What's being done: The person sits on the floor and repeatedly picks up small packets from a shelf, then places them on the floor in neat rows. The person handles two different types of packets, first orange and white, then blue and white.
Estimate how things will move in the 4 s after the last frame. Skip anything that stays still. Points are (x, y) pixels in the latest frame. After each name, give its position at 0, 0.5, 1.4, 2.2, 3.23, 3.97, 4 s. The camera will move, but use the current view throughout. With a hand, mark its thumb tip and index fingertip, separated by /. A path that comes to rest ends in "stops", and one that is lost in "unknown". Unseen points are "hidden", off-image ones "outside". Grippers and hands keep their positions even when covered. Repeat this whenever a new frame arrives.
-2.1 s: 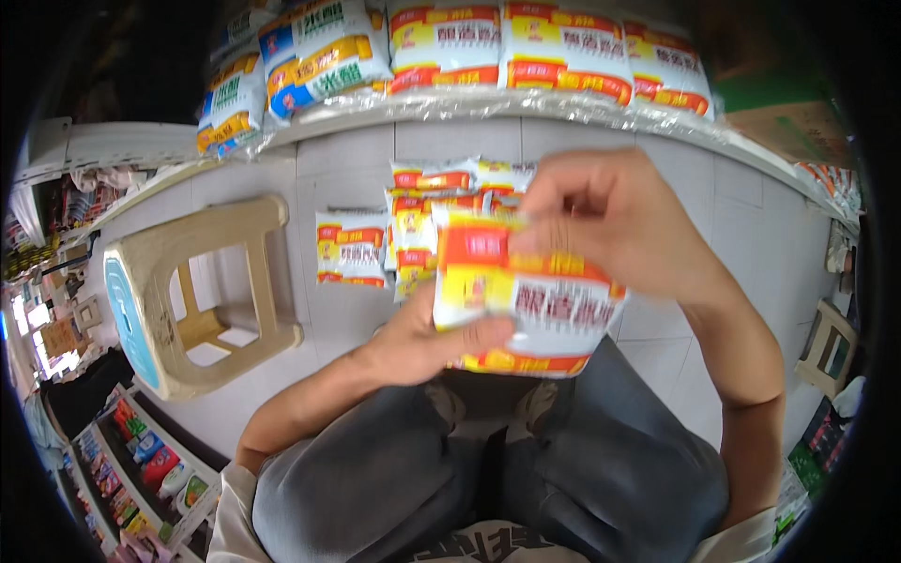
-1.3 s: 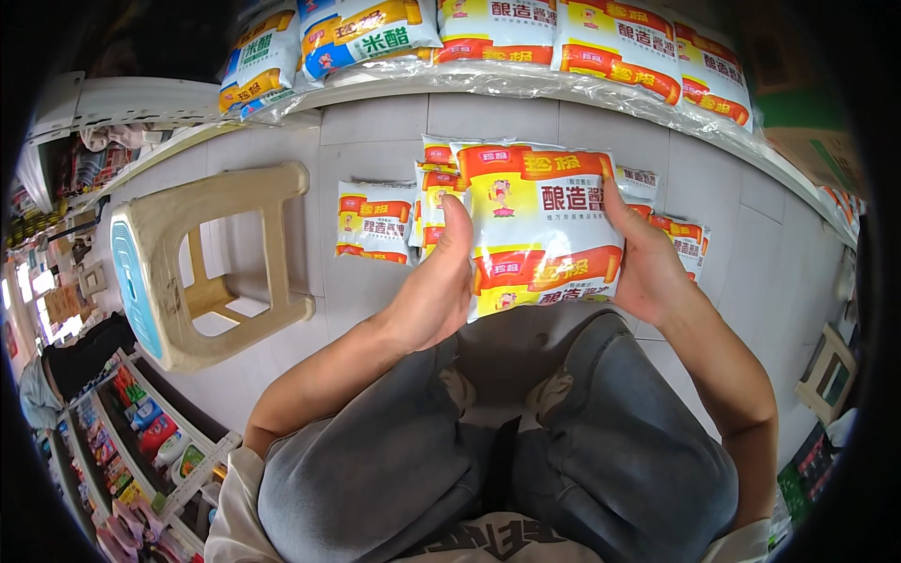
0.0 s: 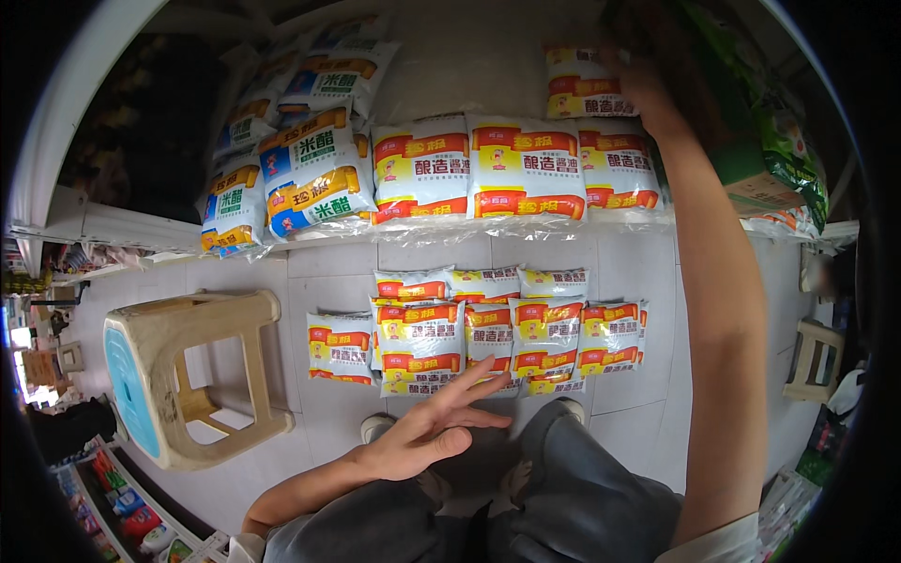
orange and white soy sauce packet: (610, 338) (610, 338) (614, 339) (458, 378) (489, 106) (428, 92) (429, 91)
left hand: (472, 439)/(488, 359) (487, 439)/(503, 361) (395, 364)/(436, 370) (402, 355)/(441, 342) (430, 407)/(436, 322) (436, 422)/(444, 335) (437, 423)/(446, 336)
right hand: (600, 47)/(614, 48) (576, 93)/(573, 76) (623, 333)/(628, 322) (507, 316)/(482, 320) (532, 60)/(518, 77) (419, 58)/(455, 41) (417, 58)/(453, 36)

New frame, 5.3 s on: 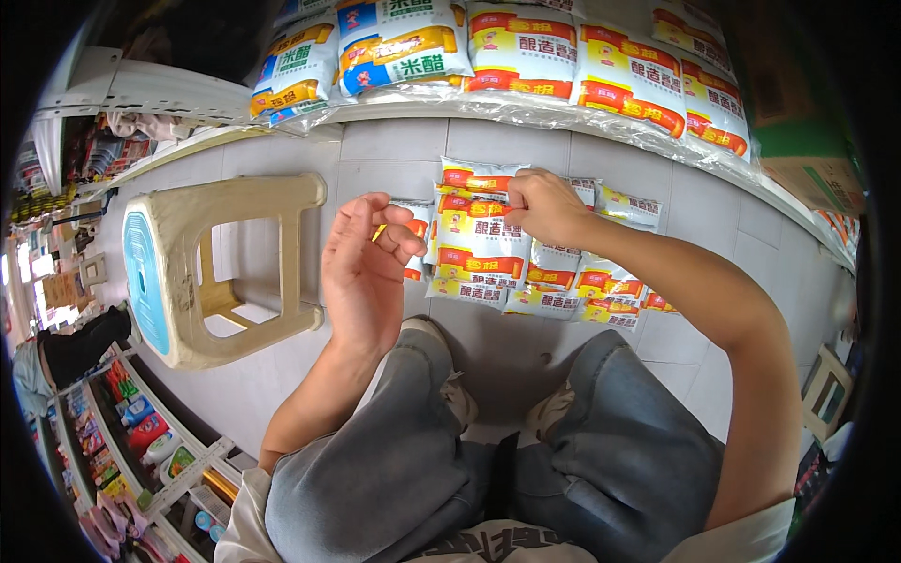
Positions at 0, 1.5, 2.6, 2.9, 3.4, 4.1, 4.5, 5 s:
orange and white soy sauce packet: (481, 236) (517, 258) outside outside outside stops
orange and white soy sauce packet: (410, 234) (410, 234) (410, 234) (410, 234) (391, 238) (448, 250) (524, 255) (682, 107)
left hand: (354, 206)/(384, 199) (443, 205)/(488, 177) (399, 206)/(434, 179) (320, 178)/(334, 166) (370, 222)/(362, 228) (397, 224)/(372, 238) (481, 253)/(458, 256) (500, 291)/(508, 258)
right hand: (509, 212)/(520, 204) (544, 222)/(529, 221) outside (600, 5)/outside (538, 314)/(549, 309) (518, 282)/(498, 264) (551, 235)/(534, 244) (710, 86)/(691, 95)

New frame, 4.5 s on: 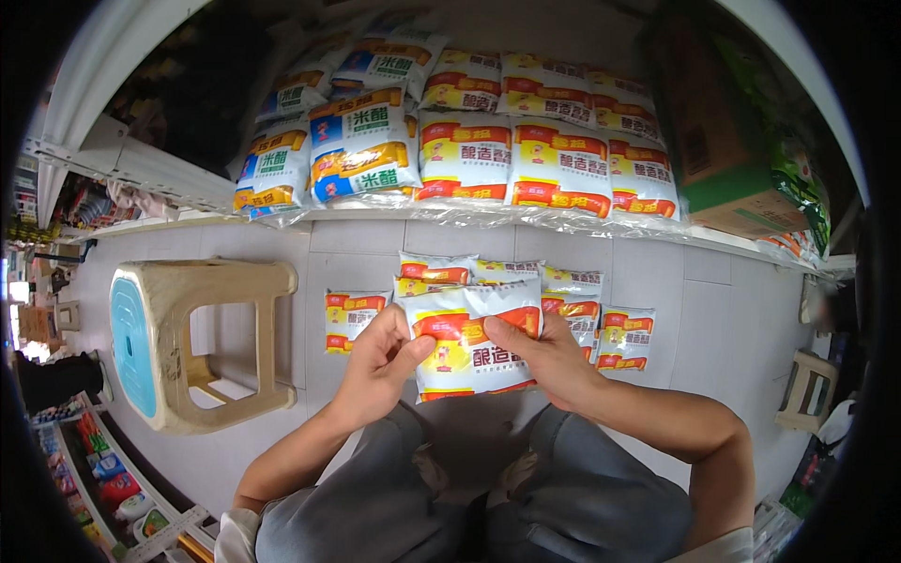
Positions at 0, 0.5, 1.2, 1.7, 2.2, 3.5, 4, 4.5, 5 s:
orange and white soy sauce packet: (472, 339) (610, 189) (594, 55) (602, 60) stops
orange and white soy sauce packet: (574, 324) (574, 324) (574, 324) (574, 324) (574, 324) (497, 394) (484, 355) (485, 350) (471, 339)
left hand: (433, 341)/(414, 344) (451, 372)/(456, 344) (450, 379)/(458, 361) (450, 377)/(457, 359) (406, 322)/(413, 319) (503, 446)/(515, 385) (462, 365)/(482, 346) (444, 341)/(479, 341) (409, 319)/(460, 322)
right hand: (492, 322)/(480, 329) (634, 163)/(618, 175) (612, 42)/(622, 33) (609, 38)/(623, 18) (541, 295)/(536, 285) (516, 396)/(538, 388) (536, 319)/(513, 325) (531, 310)/(507, 317) (534, 289)/(492, 304)

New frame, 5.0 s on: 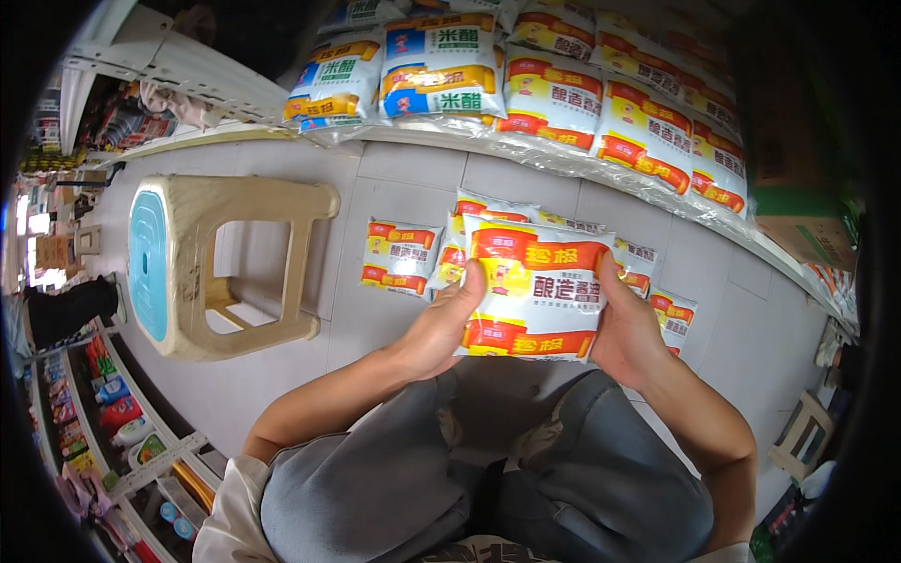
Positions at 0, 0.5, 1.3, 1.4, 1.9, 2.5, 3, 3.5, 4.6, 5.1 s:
orange and white soy sauce packet: (534, 290) (537, 300) (651, 206) (648, 211) (665, 234) (676, 210) outside outside stops
orange and white soy sauce packet: (549, 281) (549, 281) (549, 281) (549, 281) (549, 281) (549, 281) (549, 281) (549, 281) (549, 284) (568, 311)
left hand: (474, 256)/(521, 270) (487, 270)/(525, 277) (533, 62)/(528, 23) (534, 21)/(535, 1) (516, 5)/outside (518, 8)/outside (423, 280)/(422, 237) (393, 302)/(388, 274) (530, 271)/(505, 268) (543, 295)/(550, 280)
right hand: (610, 250)/(559, 257) (564, 297)/(544, 287) (694, 190)/(676, 194) (691, 203)/(672, 204) (710, 228)/(688, 230) (720, 198)/(696, 200) outside outside (571, 339)/(574, 335) (583, 336)/(576, 315)

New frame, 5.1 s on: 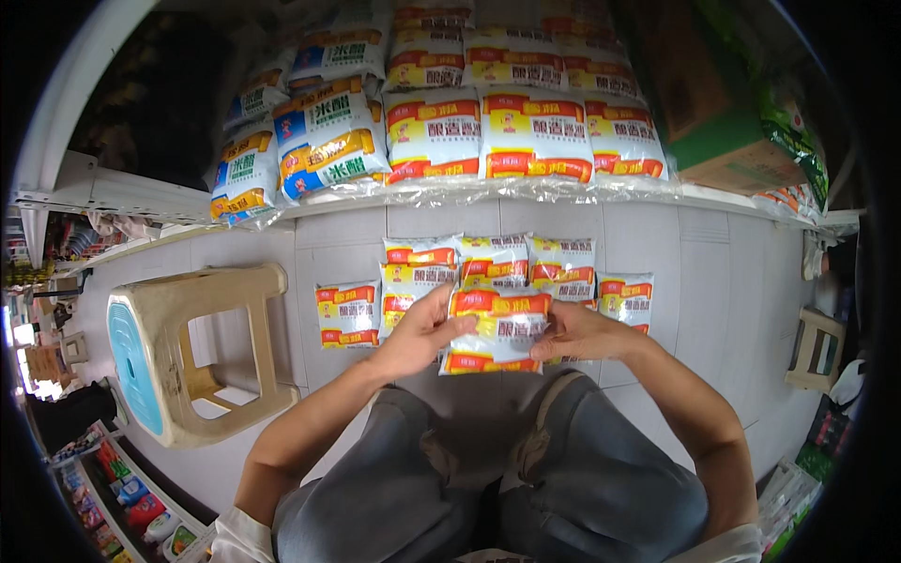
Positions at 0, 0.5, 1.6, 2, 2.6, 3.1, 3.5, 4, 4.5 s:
orange and white soy sauce packet: (496, 331) (507, 315) (508, 317) (560, 53) (495, 12) stops
orange and white soy sauce packet: (410, 293) (410, 293) (410, 293) (410, 293) (410, 293) (410, 293) (419, 298) (428, 312) (479, 327)
left hand: (476, 320)/(481, 303) (447, 280)/(455, 272) (442, 281)/(468, 281) (443, 303)/(467, 295) (379, 333)/(403, 325) (382, 300)/(374, 296) (396, 296)/(386, 300) (412, 307)/(402, 316) (439, 323)/(424, 332)
right hand: (524, 348)/(519, 327) (535, 277)/(514, 282) (536, 299)/(520, 297) (591, 35)/(583, 43) outside/(523, 1) (570, 119)/(560, 116) (522, 340)/(519, 331) (500, 341)/(504, 319) (495, 314)/(483, 308)

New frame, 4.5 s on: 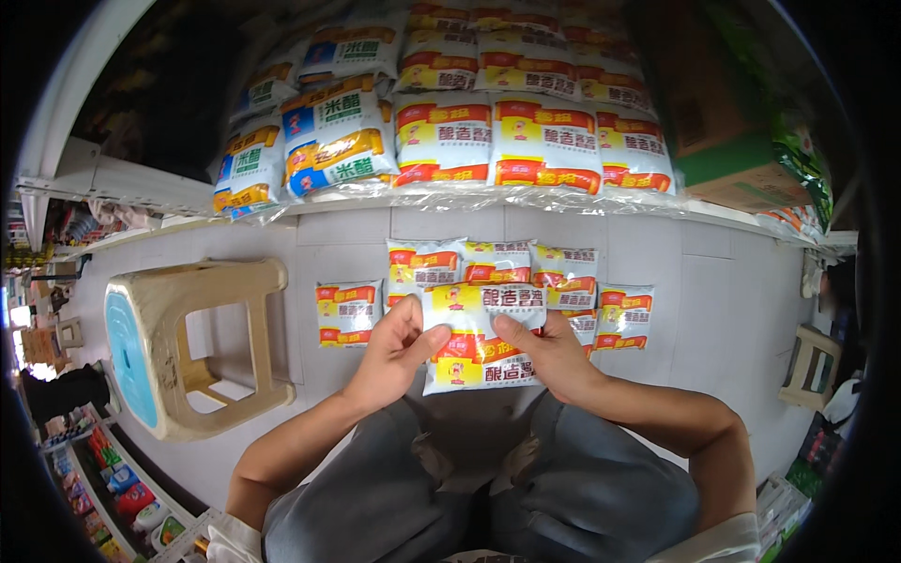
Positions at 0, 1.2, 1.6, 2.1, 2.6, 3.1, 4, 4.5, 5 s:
orange and white soy sauce packet: (483, 335) (633, 144) stops
orange and white soy sauce packet: (559, 343) (559, 343) (560, 343) (561, 347) (494, 371) (492, 343) (431, 129) (421, 126) (432, 123)
left hand: (442, 328)/(426, 336) (419, 300)/(428, 295) (421, 309)/(427, 310) (460, 347)/(465, 343) (486, 374)/(497, 347) (470, 347)/(482, 324) (422, 340)/(421, 288) (431, 334)/(430, 292) (353, 199)/(348, 150)
right hand: (498, 321)/(486, 314) (609, 211)/(616, 192) (568, 330)/(571, 312) (573, 355)/(569, 353) (507, 344)/(517, 334) (513, 338)/(494, 328) (456, 113)/(473, 116) (437, 166)/(441, 94) (417, 148)/(402, 107)

